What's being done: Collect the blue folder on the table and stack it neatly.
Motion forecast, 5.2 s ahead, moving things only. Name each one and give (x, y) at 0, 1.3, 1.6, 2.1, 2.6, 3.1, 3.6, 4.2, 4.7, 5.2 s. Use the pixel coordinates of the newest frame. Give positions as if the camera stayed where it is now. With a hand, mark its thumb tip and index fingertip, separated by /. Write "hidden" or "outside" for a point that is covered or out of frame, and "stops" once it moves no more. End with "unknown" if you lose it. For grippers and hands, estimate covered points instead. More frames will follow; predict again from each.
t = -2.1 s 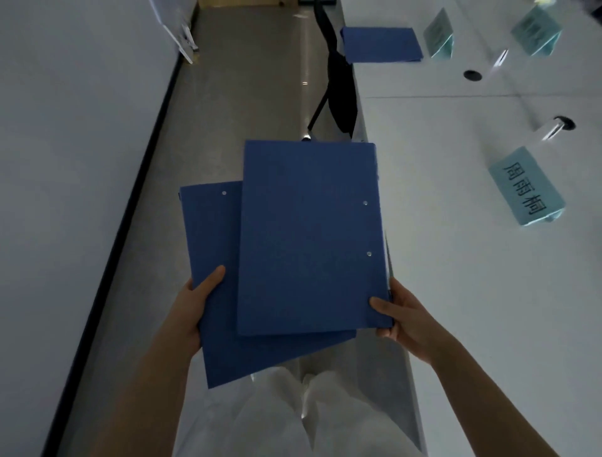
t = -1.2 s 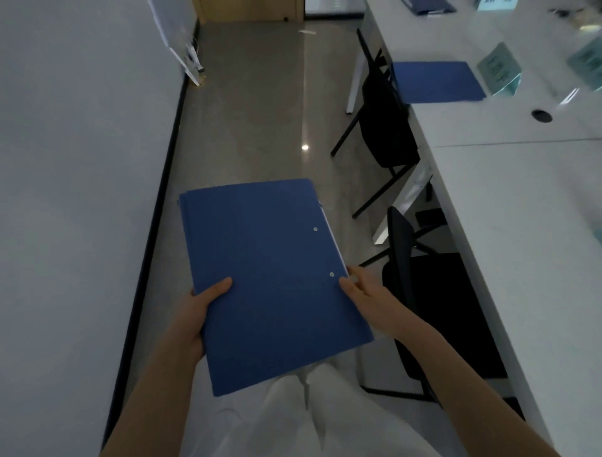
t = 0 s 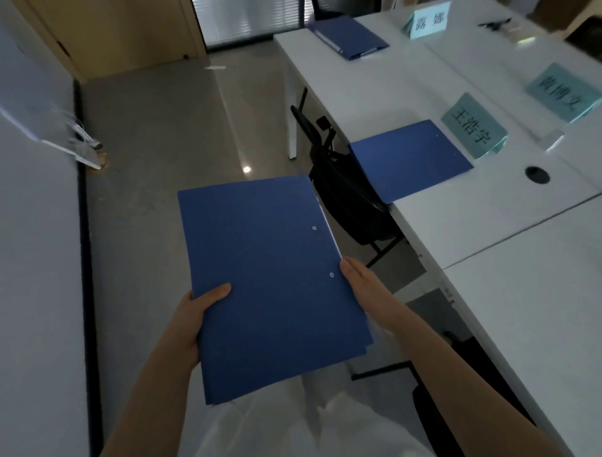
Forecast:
stack of blue folders: (270, 290) (298, 131) (296, 124) (297, 118) (266, 106) (229, 81) (191, 46) (206, 4) outside outside
blue folder: (271, 283) (300, 128) (298, 121) (298, 116) (264, 100) hidden hidden hidden hidden hidden
blue folder: (410, 160) (410, 160) (409, 156) (414, 124) (333, 100) (239, 87) (205, 63) (214, 23) (220, 1) outside
left hand: (233, 287)/(232, 281) (281, 113)/(277, 120) (281, 107)/(276, 114) (282, 101)/(279, 109) (265, 85)/(266, 98) (198, 59)/(204, 76) (159, 37)/(167, 44) outside/(185, 5) outside outside
right hand: (340, 258)/(327, 262) (394, 195)/(389, 202) (394, 173)/(392, 177) (405, 136)/(414, 145) (369, 105)/(363, 97) (271, 74)/(270, 77) (225, 26)/(220, 45) outside/(236, 3) outside outside

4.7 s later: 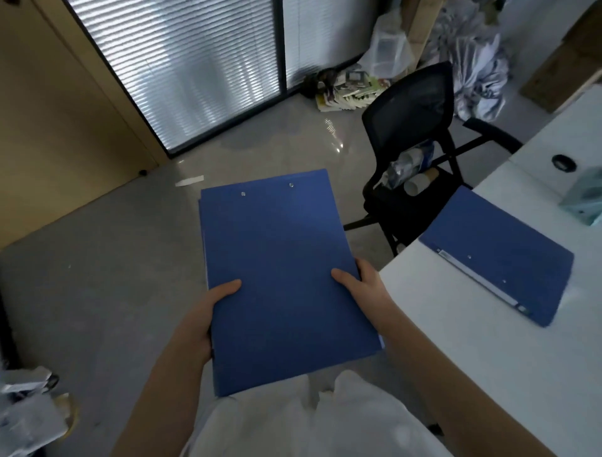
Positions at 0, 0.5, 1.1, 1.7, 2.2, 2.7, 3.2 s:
stack of blue folders: (282, 287) (282, 191) (351, 129) (357, 113) (356, 125) (363, 120) (378, 115)
blue folder: (284, 281) (287, 195) (351, 138) (355, 122) (354, 134) (361, 131) (377, 127)
blue folder: (500, 253) (500, 253) (500, 253) (508, 251) (490, 248) (497, 239) (499, 166)
left hand: (244, 283)/(248, 284) (254, 176)/(261, 180) (328, 113)/(333, 119) (343, 91)/(342, 102) (344, 104)/(343, 114) (351, 99)/(353, 107) (369, 96)/(371, 102)
right hand: (330, 268)/(338, 259) (356, 205)/(339, 213) (427, 224)/(408, 217) (446, 234)/(422, 233) (433, 228)/(407, 231) (450, 215)/(450, 218) (446, 163)/(455, 183)

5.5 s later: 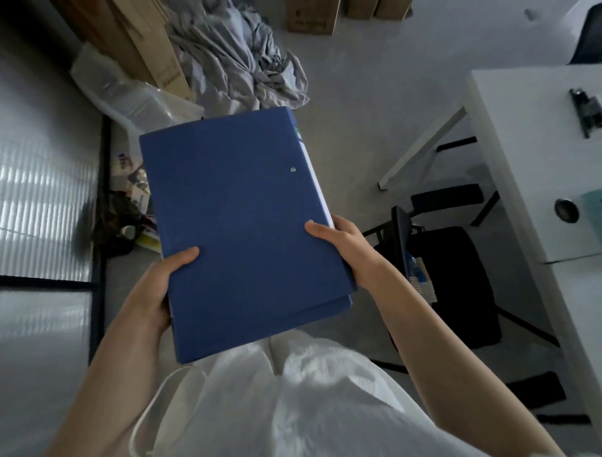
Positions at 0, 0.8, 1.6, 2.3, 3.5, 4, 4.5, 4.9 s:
stack of blue folders: (249, 243) (289, 100) (411, 36) (500, 38) (554, 135) (551, 148) (532, 144) (498, 137)
blue folder: (243, 226) (293, 79) (422, 16) (516, 23) (537, 107) (536, 117) (541, 133) (508, 128)
left hand: (199, 249)/(209, 247) (254, 16)/(261, 34) outside outside outside (590, 58)/outside (595, 67)/outside (575, 77)/(567, 91)
right hand: (306, 225)/(307, 225) (329, 48)/(332, 66) outside outside (574, 53)/(595, 61) (565, 60)/(580, 88) (576, 70)/(572, 94) (541, 78)/(523, 96)

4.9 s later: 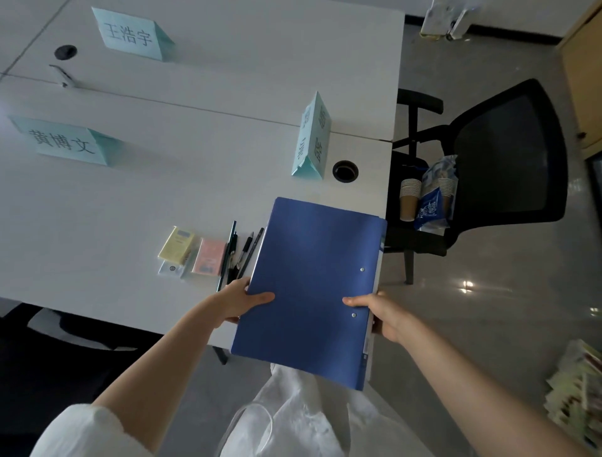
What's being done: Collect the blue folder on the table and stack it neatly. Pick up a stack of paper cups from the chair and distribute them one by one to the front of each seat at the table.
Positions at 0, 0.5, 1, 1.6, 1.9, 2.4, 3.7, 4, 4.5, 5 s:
stack of blue folders: (312, 290) (304, 281) (305, 282) (272, 288) stops
blue folder: (312, 290) (304, 280) (305, 280) (282, 287) stops
stack of paper cups: (409, 200) (409, 200) (409, 200) (409, 200) (409, 200) (409, 200) (432, 179) (466, 193) (462, 258) (423, 234)
brown paper cup: hidden hidden hidden hidden hidden hidden hidden hidden (431, 234) (407, 199)
left hand: (277, 295)/(267, 289) (270, 287)/(256, 287) (264, 289)/(251, 282) (401, 253)/(395, 235) (454, 247)/(445, 233) (425, 198)/(413, 193) (444, 202)/(418, 165) (482, 219)/(454, 170) (479, 275)/(451, 233) (447, 253)/(414, 206)
right hand: (339, 306)/(344, 300) (331, 296)/(344, 289) (338, 291)/(353, 283) (455, 249)/(449, 240) (498, 219)/(491, 211) (455, 167)/(448, 163) (437, 158)/(430, 159) (473, 166)/(464, 167) (484, 236)/(472, 235) (439, 194)/(435, 184)

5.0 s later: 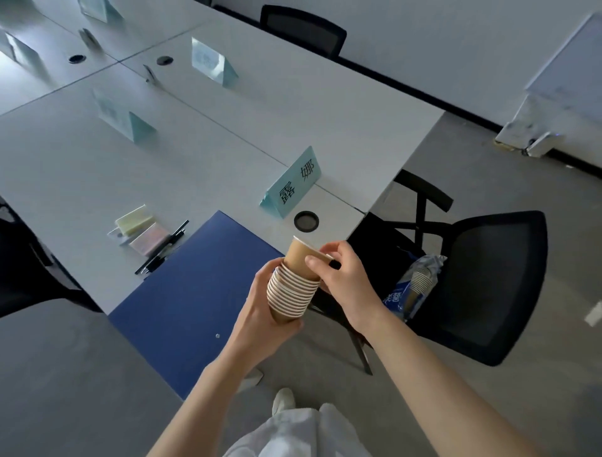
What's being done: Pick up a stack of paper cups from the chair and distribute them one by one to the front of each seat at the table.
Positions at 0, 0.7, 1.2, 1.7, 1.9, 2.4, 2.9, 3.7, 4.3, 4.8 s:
stack of paper cups: (291, 294) (305, 223) (294, 227) (269, 261) (236, 294) outside outside outside outside outside
brown paper cup: (306, 258) (353, 182) (338, 205) (340, 203) (340, 203) (340, 203) hidden hidden hidden hidden
brown paper cup: hidden hidden hidden hidden hidden (48, 447) (16, 406) outside outside (80, 165)
left hand: (305, 324)/(283, 261) (320, 242)/(291, 194) (312, 233)/(274, 198) (295, 270)/(245, 236) (263, 310)/(207, 273) outside outside outside outside outside
right hand: (304, 258)/(316, 251) (348, 179)/(366, 167) (334, 213)/(345, 188) (284, 210)/(279, 205) (230, 270)/(223, 270) outside outside outside outside (26, 162)/(58, 147)

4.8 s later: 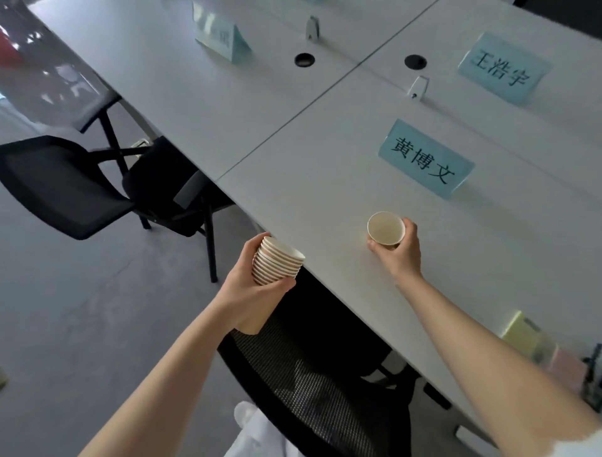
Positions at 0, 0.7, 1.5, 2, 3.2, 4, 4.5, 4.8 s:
stack of paper cups: (271, 275) (185, 262) outside (28, 119) outside outside outside outside
brown paper cup: hidden hidden (38, 200) (114, 96) (187, 88) (187, 88) hidden hidden
left hand: (292, 281)/(273, 234) (203, 275)/(183, 229) (3, 238)/outside (46, 128)/(29, 90) outside outside outside outside
right hand: (367, 243)/(398, 221) (220, 242)/(216, 241) (3, 194)/(35, 180) (87, 77)/(115, 85) (37, 106)/(45, 104) outside outside outside

